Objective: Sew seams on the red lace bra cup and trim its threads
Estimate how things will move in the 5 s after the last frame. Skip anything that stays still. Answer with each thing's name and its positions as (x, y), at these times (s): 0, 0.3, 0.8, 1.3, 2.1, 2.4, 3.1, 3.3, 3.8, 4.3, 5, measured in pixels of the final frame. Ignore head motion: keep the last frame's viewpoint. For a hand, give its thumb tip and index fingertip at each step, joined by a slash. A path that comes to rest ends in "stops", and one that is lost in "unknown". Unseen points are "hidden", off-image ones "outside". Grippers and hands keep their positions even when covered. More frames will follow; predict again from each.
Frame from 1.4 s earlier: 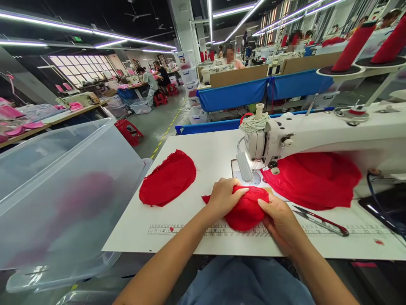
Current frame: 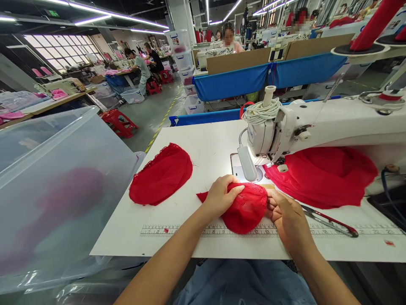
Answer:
red lace bra cup: (244, 208) (246, 210) (261, 204) (246, 204) (247, 205) (252, 207) (257, 208) (256, 209) (255, 206) stops
left hand: (241, 186)/(239, 192) (245, 187)/(242, 193) (232, 185)/(228, 190) (233, 171)/(233, 177) (232, 168)/(231, 178) (235, 171)/(234, 180) (241, 177)/(238, 184) (239, 175)/(236, 184) (237, 173)/(235, 182) (247, 186)/(247, 187) (243, 179)/(241, 187)
right hand: (268, 189)/(259, 194) (257, 198)/(252, 189) (282, 191)/(283, 189) (268, 191)/(266, 185) (270, 194)/(262, 183) (278, 196)/(270, 184) (277, 189)/(269, 183) (276, 190)/(268, 184) (277, 189)/(268, 183) (274, 184)/(266, 180) (267, 186)/(267, 177)

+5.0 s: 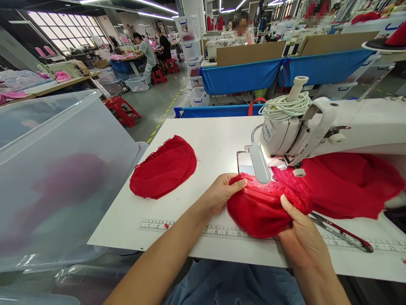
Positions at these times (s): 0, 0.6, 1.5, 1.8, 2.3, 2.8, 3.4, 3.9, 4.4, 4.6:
red lace bra cup: (264, 208) (271, 208) (262, 207) (262, 207) (263, 206) (259, 204) (256, 203) (252, 201) (254, 209) (253, 207)
left hand: (256, 182)/(251, 189) (250, 176)/(250, 194) (257, 184)/(255, 183) (258, 183)/(256, 182) (253, 175)/(250, 183) (259, 183)/(251, 179) (251, 176)/(242, 177) (241, 171)/(235, 173) (258, 187)/(255, 184) (253, 180)/(248, 182)
right hand: (279, 190)/(278, 180) (293, 191)/(289, 183) (277, 189)/(278, 177) (275, 193)/(278, 178) (275, 192)/(278, 181) (278, 189)/(270, 185) (273, 194)/(272, 189) (271, 194)/(267, 188) (263, 188)/(262, 185) (269, 187)/(265, 189)

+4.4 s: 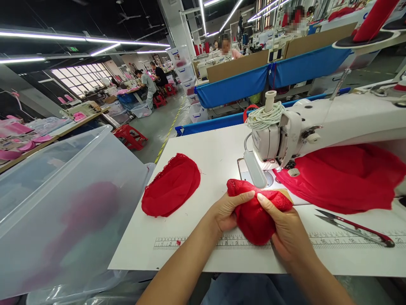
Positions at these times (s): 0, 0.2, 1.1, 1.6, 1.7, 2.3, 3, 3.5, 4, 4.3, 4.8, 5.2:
red lace bra cup: (256, 213) (255, 211) (250, 203) (240, 205) (242, 202) (258, 210) (260, 219) (258, 219) (255, 226) (260, 222) (257, 219) (256, 216)
left hand: (255, 191)/(255, 189) (251, 185)/(248, 188) (241, 178)/(240, 180) (229, 176)/(226, 180) (232, 175)/(231, 180) (255, 192)/(255, 185) (247, 184)/(250, 192) (255, 192)/(255, 198) (241, 178)/(234, 194) (243, 183)/(253, 193) (255, 194)/(256, 190) (250, 186)/(254, 186)
right hand: (260, 192)/(261, 189) (266, 190)/(264, 193) (259, 204)/(262, 216) (257, 230)/(265, 249) (261, 228)/(266, 243) (273, 197)/(270, 189) unknown

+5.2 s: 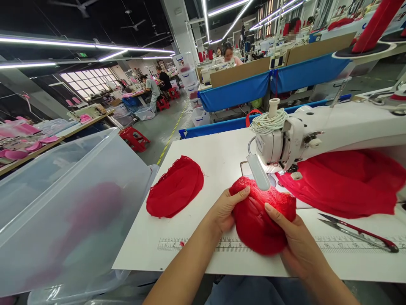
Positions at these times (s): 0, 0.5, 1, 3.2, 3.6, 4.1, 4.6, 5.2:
red lace bra cup: (260, 217) (260, 217) (263, 216) (249, 216) (260, 218) (254, 213) stops
left hand: (254, 188)/(257, 188) (255, 187)/(260, 189) (256, 188)/(259, 189) (232, 180)/(234, 182) (261, 199)/(262, 192) (258, 193)/(258, 187) (254, 189)/(250, 183) (250, 183)/(248, 184)
right hand: (267, 203)/(260, 197) (265, 202)/(260, 196) (273, 198)/(269, 191) (257, 218)/(248, 212) (264, 198)/(261, 199) (260, 198)/(254, 194) (276, 192)/(263, 194) (257, 200)/(253, 200)

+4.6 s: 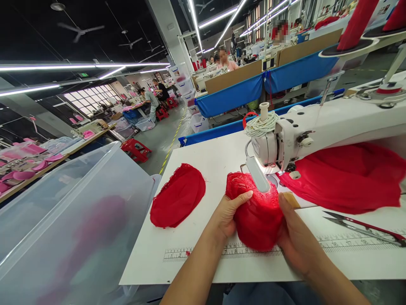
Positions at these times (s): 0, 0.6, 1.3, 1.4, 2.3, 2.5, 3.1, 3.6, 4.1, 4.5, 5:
red lace bra cup: (256, 213) (255, 214) (240, 214) (242, 211) (252, 202) (251, 202) (248, 200) (249, 201) (260, 203) (280, 209) (281, 208)
left hand: (254, 192)/(251, 186) (250, 186)/(249, 187) (226, 182)/(226, 182) (226, 181)/(227, 181) (250, 185)/(247, 183) (249, 185)/(246, 182) (241, 181)/(240, 183) (244, 182)/(241, 183) (239, 182)/(238, 182) (243, 182)/(246, 185) (245, 185)/(248, 186)
right hand: (276, 193)/(264, 197) (258, 203)/(255, 203) (251, 245)/(256, 263) (256, 236)/(261, 250) (275, 191)/(282, 212) (273, 194)/(278, 211) (272, 199)/(269, 213) (264, 199)/(269, 216) (283, 197)/(284, 195) (327, 214)/(330, 211) (327, 212)/(331, 205)

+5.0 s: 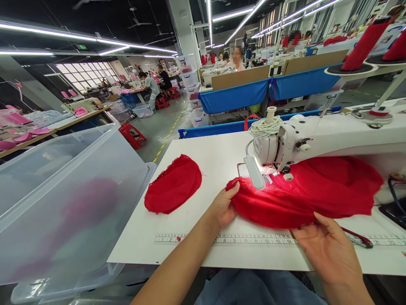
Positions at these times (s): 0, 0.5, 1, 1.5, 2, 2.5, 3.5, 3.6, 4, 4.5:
red lace bra cup: (271, 205) (273, 205) (276, 207) (279, 208) (276, 212) (258, 198) (257, 198) (251, 199) stops
left hand: (241, 181)/(243, 182) (239, 181)/(243, 182) (240, 183)/(250, 187) (240, 178)/(256, 190) (249, 190)/(255, 202) (241, 180)/(240, 188) (255, 194)/(247, 189) (254, 192)/(243, 189) stops
right hand: (311, 212)/(315, 207) (310, 212)/(317, 207) (315, 210)/(309, 196) (317, 213)/(316, 198) (310, 207)/(308, 196) (282, 190)/(276, 178) (281, 180)/(272, 176) (267, 185)/(262, 181) (257, 195)/(257, 192) (256, 197)/(257, 194)

